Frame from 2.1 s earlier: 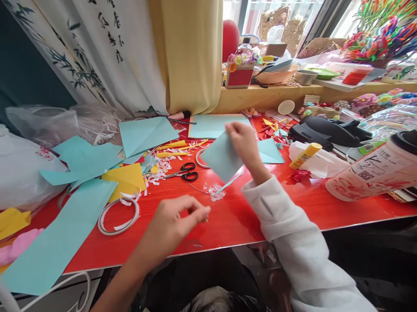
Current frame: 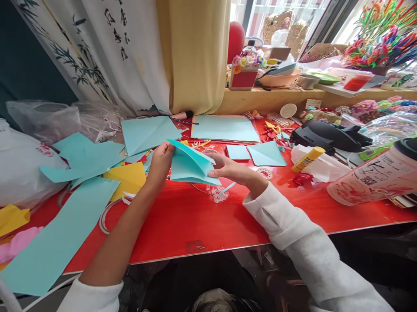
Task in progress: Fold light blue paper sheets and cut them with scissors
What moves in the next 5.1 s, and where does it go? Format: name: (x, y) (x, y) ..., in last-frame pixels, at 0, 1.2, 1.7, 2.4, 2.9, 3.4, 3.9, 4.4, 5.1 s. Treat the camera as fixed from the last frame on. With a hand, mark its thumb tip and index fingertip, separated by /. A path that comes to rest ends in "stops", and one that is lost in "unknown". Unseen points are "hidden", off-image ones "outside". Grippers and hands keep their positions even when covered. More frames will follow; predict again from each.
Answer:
black-handled scissors: (196, 174) (196, 174) (193, 170) (199, 182) (200, 183) (196, 183) (192, 183) stops
light blue creased paper sheet: (192, 165) (153, 143) (168, 162) (174, 163) (178, 164) (176, 164) (180, 169) (181, 168) (184, 172)
right hand: (206, 172)/(198, 158) (196, 173)/(191, 166) (207, 173)/(198, 163) (212, 204)/(201, 189) (211, 203)/(205, 194) (207, 201)/(207, 196) (204, 199)/(204, 197) (202, 199)/(205, 198) (200, 199)/(206, 198)

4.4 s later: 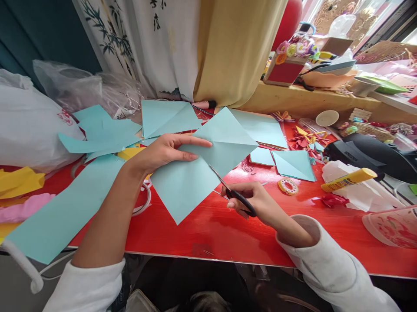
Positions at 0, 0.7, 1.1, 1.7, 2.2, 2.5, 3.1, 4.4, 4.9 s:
black-handled scissors: (231, 192) (230, 192) (231, 193) (233, 191) (234, 189) (233, 188) (233, 187) (246, 178) (267, 164)
light blue creased paper sheet: (203, 163) (206, 168) (207, 171) (210, 181) (213, 186) (213, 186) (216, 188) (211, 193) (233, 177)
light blue folded paper piece: hidden hidden hidden hidden hidden hidden hidden (233, 146) (217, 185)
left hand: (201, 158)/(210, 144) (205, 164)/(216, 152) (207, 167)/(220, 156) (212, 173)/(226, 163) (217, 178)/(232, 162) (219, 176)/(230, 156) (222, 180)/(234, 156) (219, 165)/(226, 148) (212, 171)/(217, 147)
right hand: (223, 204)/(224, 202) (221, 204)/(225, 202) (221, 204)/(226, 205) (228, 200)/(229, 207) (233, 198)/(230, 206) (225, 197)/(227, 202) (224, 196)/(231, 204) (226, 187)/(229, 175) (249, 168)/(253, 159)

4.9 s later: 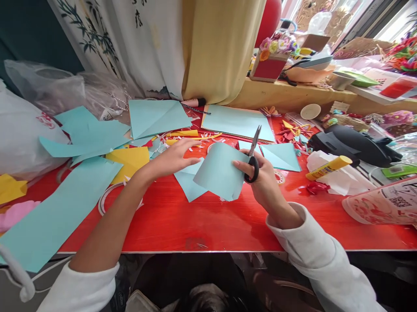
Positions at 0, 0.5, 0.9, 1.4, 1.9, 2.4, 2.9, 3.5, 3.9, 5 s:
black-handled scissors: (252, 157) (257, 155) (304, 145) (220, 178) (223, 175) (224, 175) (225, 174) (226, 173) (226, 172) (229, 170)
light blue creased paper sheet: (222, 172) (211, 145) (207, 128) (203, 125) (208, 131) (208, 132) (208, 130) (205, 138) (208, 139) (218, 142)
left hand: (202, 167)/(206, 144) (205, 143)/(208, 143) (205, 141)/(199, 151) (201, 141)/(200, 139) (207, 146)/(205, 144) (212, 151)/(212, 162) (212, 151)/(212, 162) (215, 153)/(215, 164) (217, 155)/(217, 168) (222, 161)/(221, 175)
right hand: (236, 161)/(240, 153) (241, 157)/(243, 152) (280, 143)/(279, 135) (209, 186)/(209, 182) (211, 180)/(212, 179) (211, 179)/(212, 179) (212, 178)/(217, 180) (214, 176)/(221, 184) (215, 174)/(220, 182) (216, 173)/(222, 182)

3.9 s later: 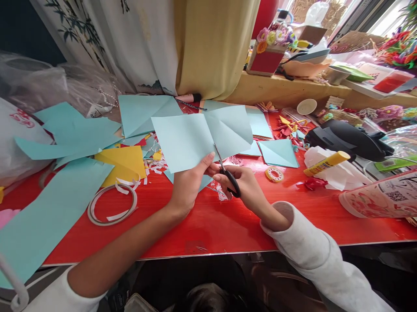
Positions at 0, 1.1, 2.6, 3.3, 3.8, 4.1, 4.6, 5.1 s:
black-handled scissors: (225, 172) (227, 169) (232, 167) (221, 178) (232, 178) (225, 178) (222, 177) (264, 176)
light blue creased paper sheet: (205, 137) (216, 140) (218, 133) (211, 155) (206, 149) (213, 163) (216, 164) (200, 148)
left hand: (215, 153)/(216, 168) (221, 160)/(220, 175) unknown
right hand: (213, 174)/(219, 182) (214, 173)/(221, 182) (219, 169)/(225, 174) (209, 189)/(224, 189) (226, 187)/(222, 187) (216, 187)/(231, 197) (211, 180)/(230, 194) (260, 195)/(232, 182)

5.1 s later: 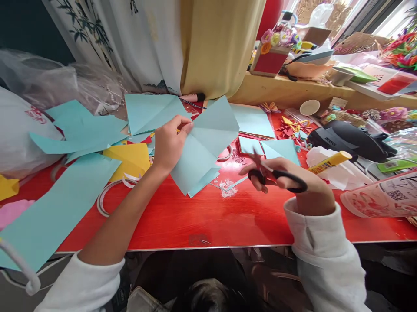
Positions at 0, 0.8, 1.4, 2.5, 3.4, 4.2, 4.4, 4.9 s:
black-handled scissors: (267, 172) (250, 180) (230, 170) (223, 170) (225, 168) (225, 167) (225, 167) (224, 172)
light blue creased paper sheet: (205, 146) (205, 150) (215, 149) (215, 165) (212, 165) (205, 179) (204, 179) (187, 164)
left hand: (193, 125)/(195, 127) (198, 130)/(200, 135) (203, 130)/(203, 137) (212, 137)/(213, 147) (211, 139)/(212, 148) (216, 142)/(216, 146) (214, 141)/(216, 146) (196, 135)/(201, 130)
right hand: (263, 189)/(235, 179) (251, 185)/(231, 189) (220, 178)/(225, 184) (212, 176)/(225, 186) (212, 172)/(229, 182) (213, 171)/(228, 180) (214, 172)/(231, 180) (213, 173)/(226, 188)

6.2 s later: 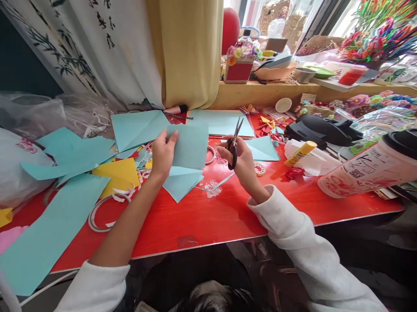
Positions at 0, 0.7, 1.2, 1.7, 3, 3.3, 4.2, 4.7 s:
black-handled scissors: (234, 146) (235, 170) (243, 162) (240, 160) (229, 151) (231, 151) (235, 149) (238, 149)
light blue creased paper sheet: (189, 145) (222, 141) (225, 143) (227, 146) (227, 146) (227, 146) (227, 146) hidden
light blue folded paper piece: (181, 182) (181, 182) (181, 182) (187, 179) (202, 162) (203, 162) (211, 173) (203, 187)
left hand: (179, 132)/(167, 146) (230, 130)/(225, 113) unknown
right hand: (216, 148)/(221, 142) (221, 160)/(233, 147) (228, 154)/(248, 140) (223, 155)/(242, 134) (216, 152)/(222, 147) (218, 151)/(224, 147) (220, 150)/(226, 147) (219, 159)/(224, 152)

